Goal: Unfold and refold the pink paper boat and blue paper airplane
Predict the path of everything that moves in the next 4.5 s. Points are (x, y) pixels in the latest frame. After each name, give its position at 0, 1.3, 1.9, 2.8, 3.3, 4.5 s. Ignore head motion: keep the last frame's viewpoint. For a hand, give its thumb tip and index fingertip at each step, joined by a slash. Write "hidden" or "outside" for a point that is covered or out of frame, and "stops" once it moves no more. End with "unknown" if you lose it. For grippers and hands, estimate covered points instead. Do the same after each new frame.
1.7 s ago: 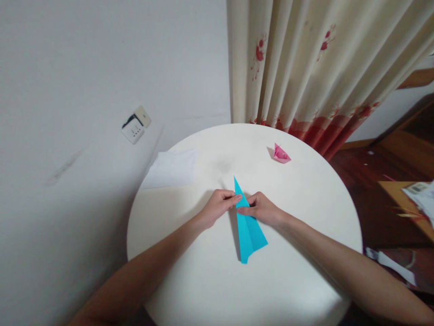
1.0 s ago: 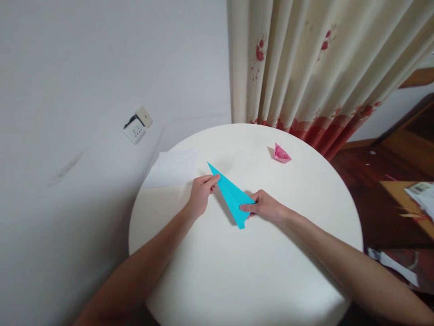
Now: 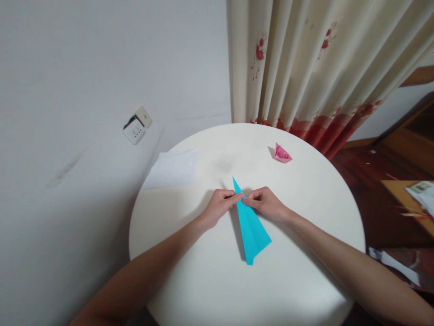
blue paper airplane: (250, 229) (250, 219) (259, 223) (263, 215) (250, 194) (252, 187)
left hand: (244, 194)/(235, 206) (239, 189)/(235, 201) (229, 181)/(227, 176) (244, 211)/(247, 212) (239, 201)/(241, 203) (231, 195)/(239, 189)
right hand: (241, 200)/(251, 209) (239, 202)/(246, 208) (244, 208)/(251, 214) (252, 203)/(249, 200) (252, 199)/(249, 201) (235, 209)/(235, 187)

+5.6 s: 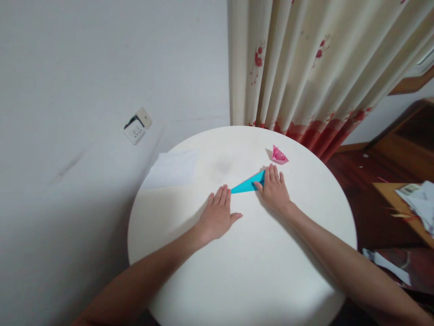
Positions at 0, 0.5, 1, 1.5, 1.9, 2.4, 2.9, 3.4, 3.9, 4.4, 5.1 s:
blue paper airplane: (250, 184) (253, 185) (252, 183) (251, 183) (250, 184) (256, 185) (253, 191) (251, 194) (247, 198) (247, 196) (250, 189)
left hand: (240, 213)/(231, 191) (239, 214)/(232, 191) (225, 198)/(225, 183) (240, 210)/(234, 188) (238, 211)/(235, 189) (233, 197)/(240, 190) (234, 197)/(233, 198) (235, 199)/(236, 199) (235, 199)/(236, 201) (234, 196)/(240, 196) (249, 212)/(244, 190)
right hand: (255, 182)/(266, 167) (235, 204)/(233, 187) (236, 203)/(233, 186) (254, 186)/(260, 172) (253, 183)/(255, 168) (241, 199)/(238, 184) (243, 201)/(236, 196) (246, 199)/(239, 197) (245, 198)/(244, 201) (253, 192)/(251, 197) (245, 195)/(241, 182)

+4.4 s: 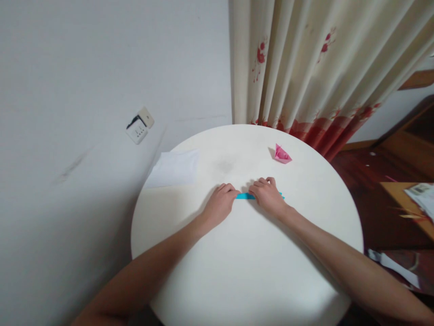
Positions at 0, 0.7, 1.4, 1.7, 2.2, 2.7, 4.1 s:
blue paper airplane: (248, 196) (252, 189) (244, 188) (246, 188) (247, 188) (253, 188) (252, 188)
left hand: (235, 195)/(241, 196) (250, 212)/(245, 189) (229, 198)/(215, 182) (243, 204)/(242, 186) (244, 206)/(241, 186) (243, 205)/(241, 186) (241, 203)/(241, 185)
right hand: (254, 191)/(252, 197) (246, 194)/(242, 182) (241, 198)/(243, 180) (245, 195)/(242, 180) (247, 196)/(249, 179) (241, 196)/(240, 181) (243, 197)/(241, 182)

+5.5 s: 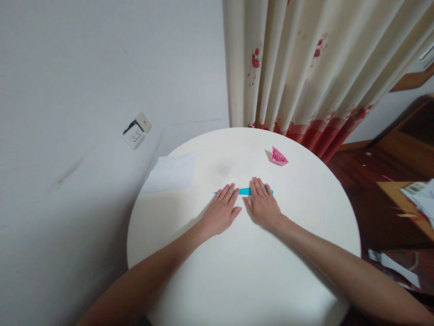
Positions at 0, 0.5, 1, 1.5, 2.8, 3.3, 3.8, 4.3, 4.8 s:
blue paper airplane: (245, 191) (248, 191) (245, 191) (243, 191) (246, 190) (241, 190) (243, 189) (247, 187) (237, 185)
left hand: (240, 208)/(239, 191) (239, 206)/(240, 190) (236, 208)/(228, 189) (217, 196)/(210, 181) (239, 206)/(238, 189) (230, 207)/(215, 190) (239, 207)/(237, 190) (237, 202)/(236, 188) (233, 194)/(235, 187)
right hand: (246, 198)/(251, 182) (241, 202)/(238, 187) (241, 202)/(239, 186) unknown

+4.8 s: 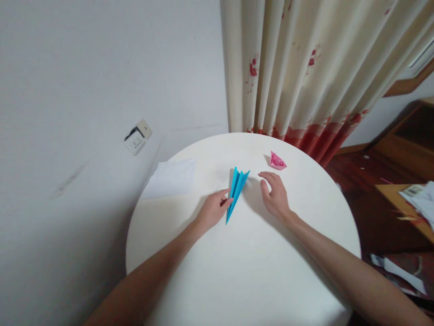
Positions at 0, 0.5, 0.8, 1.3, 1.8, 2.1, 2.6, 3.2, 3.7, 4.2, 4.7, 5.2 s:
blue paper airplane: (236, 190) (240, 193) (241, 193) (243, 191) (243, 192) (243, 193) (275, 163) (288, 153) stops
white paper sheet: (170, 178) (170, 178) (170, 178) (170, 178) (170, 178) (170, 178) (170, 178) (170, 178) (170, 178) (170, 178) (166, 180) (210, 185)
left hand: (233, 199)/(234, 192) (233, 195)/(235, 189) (228, 192)/(231, 188) (227, 191)/(229, 187) (226, 191)/(230, 187) (227, 191)/(229, 187) (228, 191)/(229, 186) (228, 191)/(229, 186) (229, 192)/(231, 188) (230, 195)/(234, 197) (192, 177)/(196, 169) (212, 193)/(207, 180)
right hand: (264, 181)/(257, 176) (254, 191)/(251, 196) (246, 215)/(249, 221) (256, 224)/(254, 225) (270, 223)/(267, 225) (272, 227)/(267, 229) (300, 201)/(295, 205) (301, 174)/(297, 175) (303, 173)/(299, 175) (261, 176)/(257, 177) (247, 189)/(245, 194) (253, 184)/(250, 189)

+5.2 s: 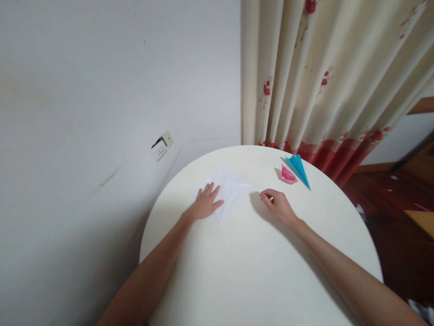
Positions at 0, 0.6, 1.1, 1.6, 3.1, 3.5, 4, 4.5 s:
white paper sheet: (221, 193) (251, 220) (251, 219) (249, 217) (247, 209) stops
left hand: (223, 201)/(219, 187) (243, 225)/(245, 194) (245, 231)/(248, 201) (242, 226)/(246, 203) (232, 201)/(232, 202) (233, 201)/(233, 193) (240, 219)/(240, 197) (238, 214)/(239, 205)
right hand: (263, 195)/(259, 200) (254, 209)/(250, 199) (251, 231)/(250, 198) (249, 224)/(248, 200) (260, 201)/(257, 203) (254, 207)/(248, 204) (252, 217)/(250, 199) (255, 213)/(254, 206)

